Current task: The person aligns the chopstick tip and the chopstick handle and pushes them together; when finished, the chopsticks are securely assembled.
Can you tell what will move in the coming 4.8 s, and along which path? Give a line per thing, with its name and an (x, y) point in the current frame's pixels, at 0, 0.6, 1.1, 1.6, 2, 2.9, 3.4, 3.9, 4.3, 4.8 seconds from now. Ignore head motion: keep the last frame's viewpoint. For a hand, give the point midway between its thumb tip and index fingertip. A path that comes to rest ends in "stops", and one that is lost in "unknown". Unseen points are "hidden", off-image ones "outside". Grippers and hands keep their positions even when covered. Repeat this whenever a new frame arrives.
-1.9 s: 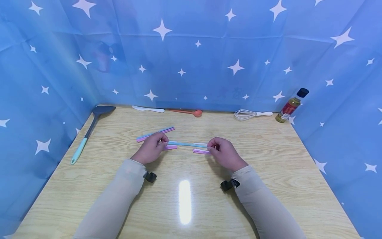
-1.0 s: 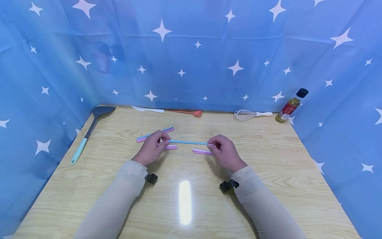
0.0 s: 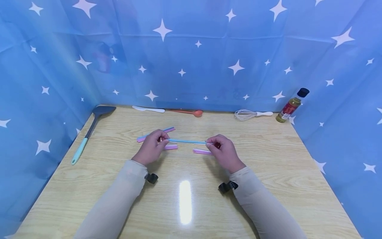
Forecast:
blue chopstick handle: (177, 141) (157, 132) (148, 132) stops
blue chopstick tip: (198, 142) (177, 128) (166, 126) stops
pink chopstick handle: (171, 148) (171, 148) (171, 148) (171, 148) (171, 148) (171, 148) (169, 149) (172, 150) (180, 146) (183, 146)
pink chopstick tip: (203, 153) (203, 153) (203, 153) (203, 153) (203, 153) (203, 153) (203, 157) (203, 156) (201, 145) (200, 146)
left hand: (173, 140) (152, 133) (143, 134) (142, 135) (142, 136) (164, 146) (166, 151) (167, 151) (175, 148) (176, 148)
right hand: (212, 144) (214, 144) (213, 149) (213, 150) (212, 150) (212, 156) (213, 157) (215, 156) (212, 147) (211, 147)

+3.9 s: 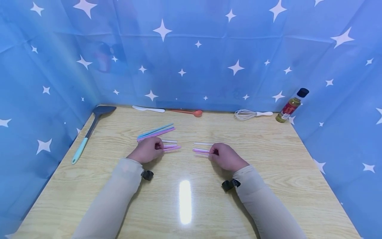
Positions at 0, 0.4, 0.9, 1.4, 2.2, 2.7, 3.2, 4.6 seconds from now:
pink chopstick handle: (171, 149) (179, 145) (181, 146) (182, 144) (181, 143) (182, 144) (183, 144) (155, 138)
pink chopstick tip: (203, 156) (201, 145) (200, 145) (200, 145) (200, 145) (200, 146) (200, 146) (172, 133)
left hand: (167, 151) (175, 148) (176, 148) (176, 146) (176, 144) (178, 145) (177, 145) (149, 139)
right hand: (215, 156) (211, 147) (211, 147) (211, 147) (210, 148) (210, 148) (210, 147) (213, 142)

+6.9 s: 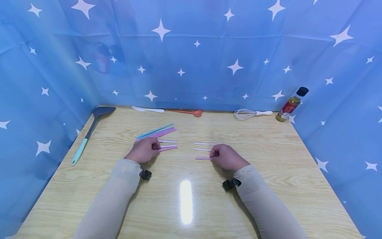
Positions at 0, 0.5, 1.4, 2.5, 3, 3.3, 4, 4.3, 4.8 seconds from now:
pink chopstick handle: (168, 149) (173, 148) (180, 146) (181, 146) (181, 146) (181, 145) (180, 144) (180, 145) (175, 142)
pink chopstick tip: (204, 158) (201, 150) (200, 147) (200, 147) (200, 146) stops
left hand: (163, 151) (168, 149) (175, 148) (176, 147) (177, 146) (177, 146) (177, 146) (177, 146) (172, 143)
right hand: (216, 160) (213, 153) (212, 149) (212, 147) (211, 147) (211, 147) (211, 147) (210, 148) (212, 144)

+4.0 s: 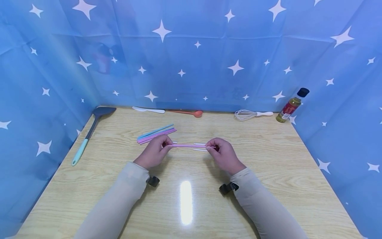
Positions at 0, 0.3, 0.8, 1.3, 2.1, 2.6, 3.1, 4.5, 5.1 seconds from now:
pink chopstick handle: (181, 145) (181, 146) (176, 143) (156, 137) (155, 139) (149, 141) stops
pink chopstick tip: (200, 146) (200, 147) (199, 144) (177, 133) (171, 134) stops
white chopstick handle: (169, 147) (169, 147) (169, 147) (169, 147) (169, 147) (167, 147) (169, 151) (178, 149) (178, 147)
left hand: (177, 146) (177, 146) (172, 143) (153, 138) (155, 143) (164, 149) (164, 152) (173, 150) (173, 148)
right hand: (211, 148) (211, 148) (212, 145) (213, 145) (215, 151) (218, 154) (220, 157) (217, 155) (216, 151)

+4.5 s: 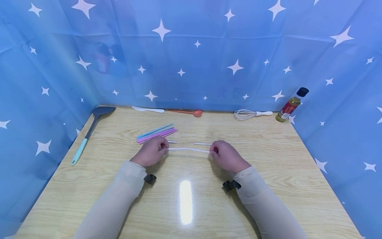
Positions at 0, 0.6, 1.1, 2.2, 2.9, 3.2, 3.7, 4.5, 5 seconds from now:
white chopstick handle: (178, 149) (178, 147) (181, 144) (164, 133) (144, 131) stops
white chopstick tip: (200, 151) (200, 148) (201, 144) (185, 128) (163, 125) stops
white chopstick handle: (172, 142) (172, 142) (172, 142) (172, 142) (172, 142) (172, 142) (172, 142) (169, 143) (169, 150)
left hand: (172, 150) (173, 147) (175, 145) (159, 135) (138, 135) (138, 135) (154, 136) (166, 146) (165, 152)
right hand: (217, 154) (215, 151) (215, 145) (217, 140) (214, 145) (213, 146) (213, 147) (213, 151) (214, 154)

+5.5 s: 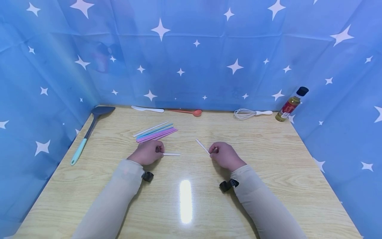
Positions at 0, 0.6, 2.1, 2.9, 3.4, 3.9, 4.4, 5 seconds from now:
white chopstick handle: (171, 154) (172, 155) (177, 150) (179, 149) (180, 146) (179, 141) (179, 143) (161, 132)
white chopstick tip: (204, 147) (203, 147) (199, 151) (200, 151) (201, 146) (200, 142) (200, 144) (183, 128)
left hand: (167, 154) (168, 155) (171, 150) (173, 149) (175, 146) (175, 143) (175, 145) (156, 135)
right hand: (215, 154) (214, 155) (214, 153) (216, 153) (212, 147) (214, 144) (213, 145) (215, 141)

